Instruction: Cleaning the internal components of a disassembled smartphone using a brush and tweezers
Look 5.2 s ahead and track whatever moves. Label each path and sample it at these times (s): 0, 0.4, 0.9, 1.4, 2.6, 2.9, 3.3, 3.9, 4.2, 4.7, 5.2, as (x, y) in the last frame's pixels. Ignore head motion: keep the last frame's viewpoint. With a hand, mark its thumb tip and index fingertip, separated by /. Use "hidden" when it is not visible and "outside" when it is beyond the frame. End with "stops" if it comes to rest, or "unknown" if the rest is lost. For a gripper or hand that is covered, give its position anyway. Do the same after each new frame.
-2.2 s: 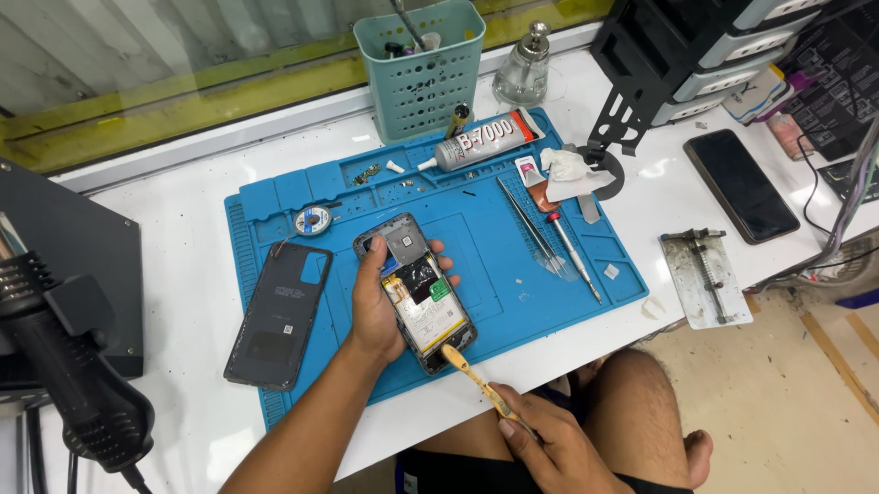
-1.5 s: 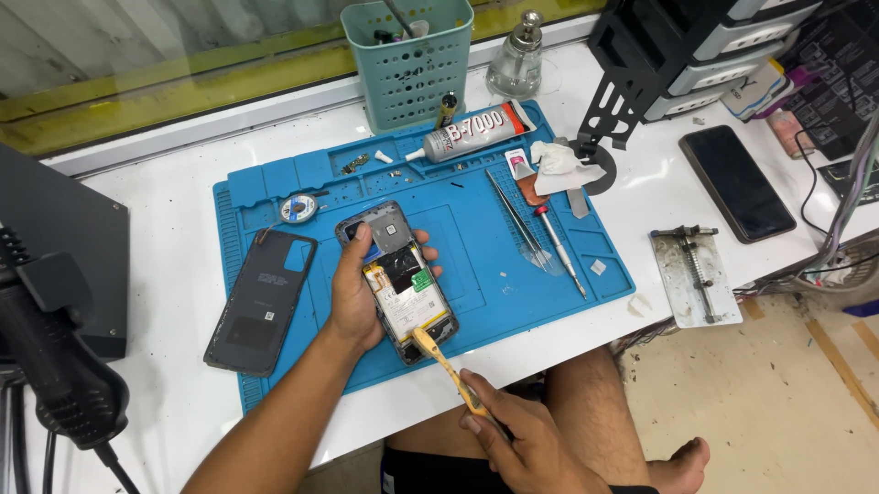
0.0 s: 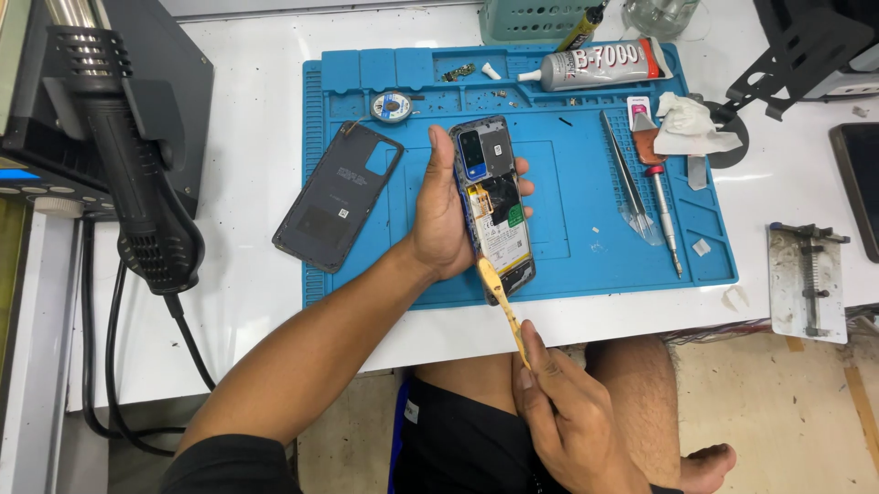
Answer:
opened smartphone: (494, 209) (499, 212) (501, 212) stops
yellow toothbrush: (510, 316) (510, 245) (501, 235) (499, 236) (514, 313) (515, 297) (533, 318) (511, 289) (516, 290) (517, 318) (511, 280)
left hand: (433, 136)/(510, 145) (434, 138)/(521, 147) (435, 138)/(518, 141) (442, 146)/(519, 140) (448, 151)/(528, 146) (451, 152)/(531, 143) (447, 147)/(523, 142) (451, 152)/(520, 143) stops
right hand: (527, 377)/(529, 324) (529, 317)/(533, 256) (522, 306)/(521, 244) (518, 305)/(519, 247) (530, 369)/(532, 320) (532, 355)/(533, 301) (548, 376)/(553, 327) (524, 350)/(532, 301) (530, 347)/(536, 300) (528, 373)/(536, 329) (525, 344)/(532, 294)

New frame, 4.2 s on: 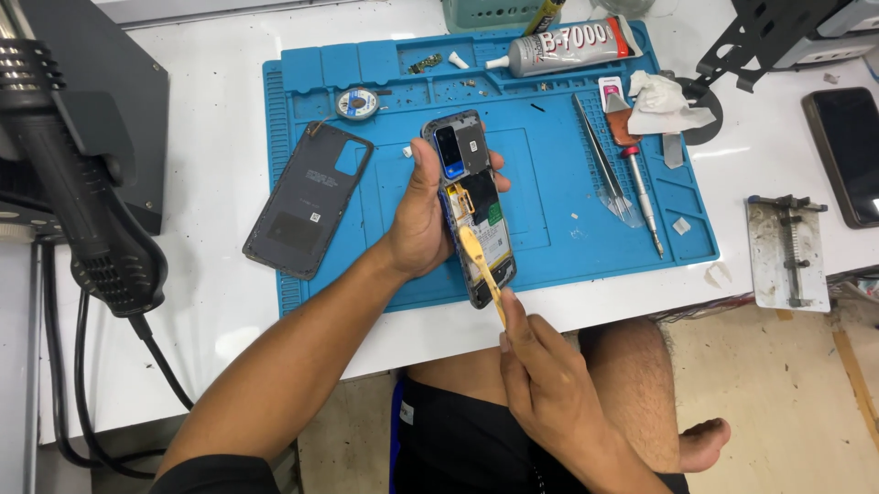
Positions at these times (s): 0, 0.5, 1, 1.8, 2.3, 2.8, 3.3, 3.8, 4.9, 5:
yellow toothbrush: (490, 283) (493, 311) (483, 274) (487, 289) (484, 276) (497, 288) (494, 310) (483, 268) (493, 312) (493, 293)
left hand: (413, 144)/(485, 133) (410, 141)/(484, 129) (415, 142)/(483, 130) (418, 144)/(482, 132) (420, 147)/(485, 130) (423, 146)/(487, 134) (424, 147)/(492, 137) (425, 146)/(491, 134) (427, 145)/(499, 160) (426, 145)/(497, 158)
right hand: (510, 340)/(510, 292) (509, 366)/(512, 322) (503, 337)/(505, 286) (505, 347)/(507, 299) (499, 338)/(505, 287) (512, 355)/(521, 303) (509, 364)/(512, 316) (501, 329)/(504, 279) (514, 365)/(512, 316) (515, 348)/(513, 298)

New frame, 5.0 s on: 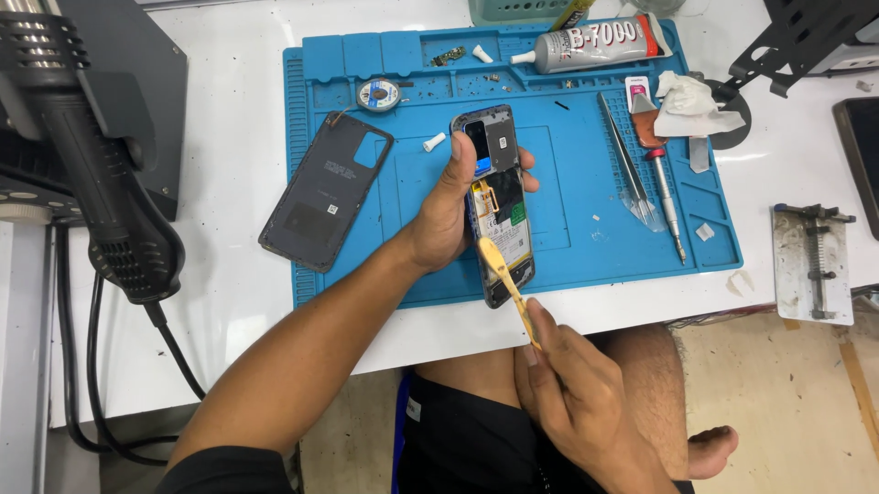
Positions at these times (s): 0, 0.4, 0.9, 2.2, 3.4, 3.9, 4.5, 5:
yellow toothbrush: (515, 294) (521, 335) (511, 294) outside hidden hidden hidden hidden
metal tweezers: (624, 150) (624, 150) (624, 150) (624, 150) (689, 115) (558, 336) (539, 331) (529, 326)
left hand: (455, 140)/(525, 155) (451, 136)/(519, 146) (454, 135)/(519, 155) (499, 135)/(518, 152) (428, 123)/(510, 127) (443, 129)/(510, 139) stops
right hand: (536, 351)/(536, 300) (545, 394)/(542, 338) (535, 355)/(530, 302) outside (697, 119)/(694, 122) (535, 316)/(547, 315) (517, 310)/(530, 317) (510, 308)/(524, 318)

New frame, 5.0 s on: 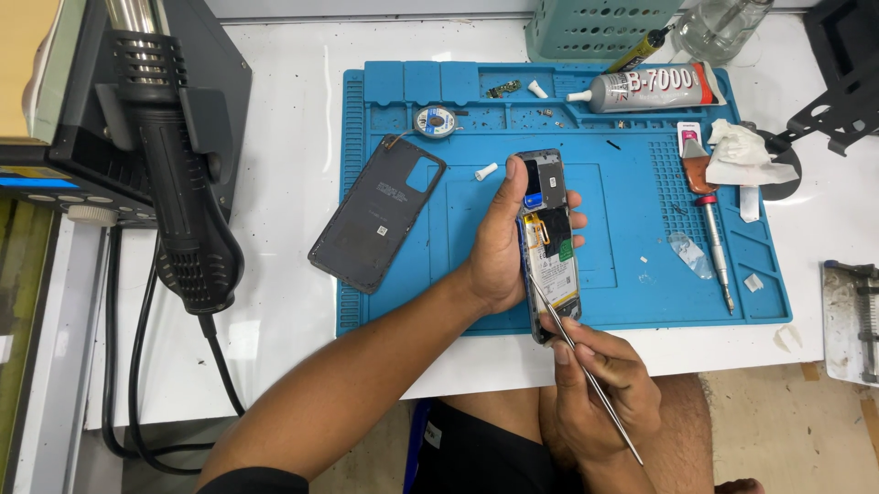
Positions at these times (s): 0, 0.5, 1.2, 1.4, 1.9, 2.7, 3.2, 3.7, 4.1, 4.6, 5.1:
right hand: (563, 348)/(578, 360) (558, 343)/(573, 357) (553, 338)/(566, 353) (554, 339)/(566, 354) (559, 333)/(587, 355) (560, 332)/(583, 350) (554, 328)/(575, 350) (557, 333)/(581, 353) (558, 328)/(577, 346) stops

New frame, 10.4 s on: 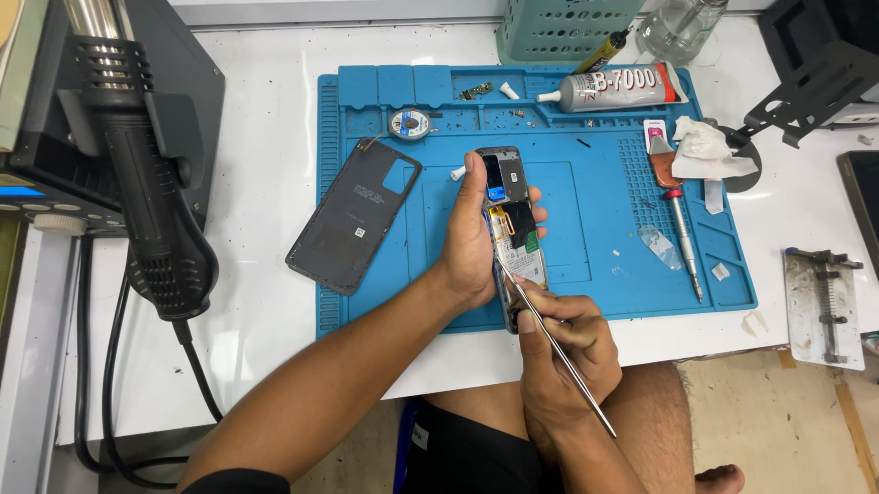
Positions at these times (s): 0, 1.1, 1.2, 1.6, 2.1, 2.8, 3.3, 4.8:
metal tweezers: (558, 350) (550, 345) (547, 338) (552, 347) (549, 337) (549, 335) (551, 339) (554, 329)
right hand: (528, 318)/(544, 339) (519, 308)/(537, 328) (520, 306)/(536, 324) (524, 320)/(545, 341) (521, 305)/(541, 324) (520, 303)/(542, 325) (522, 310)/(545, 329) (524, 304)/(543, 319)

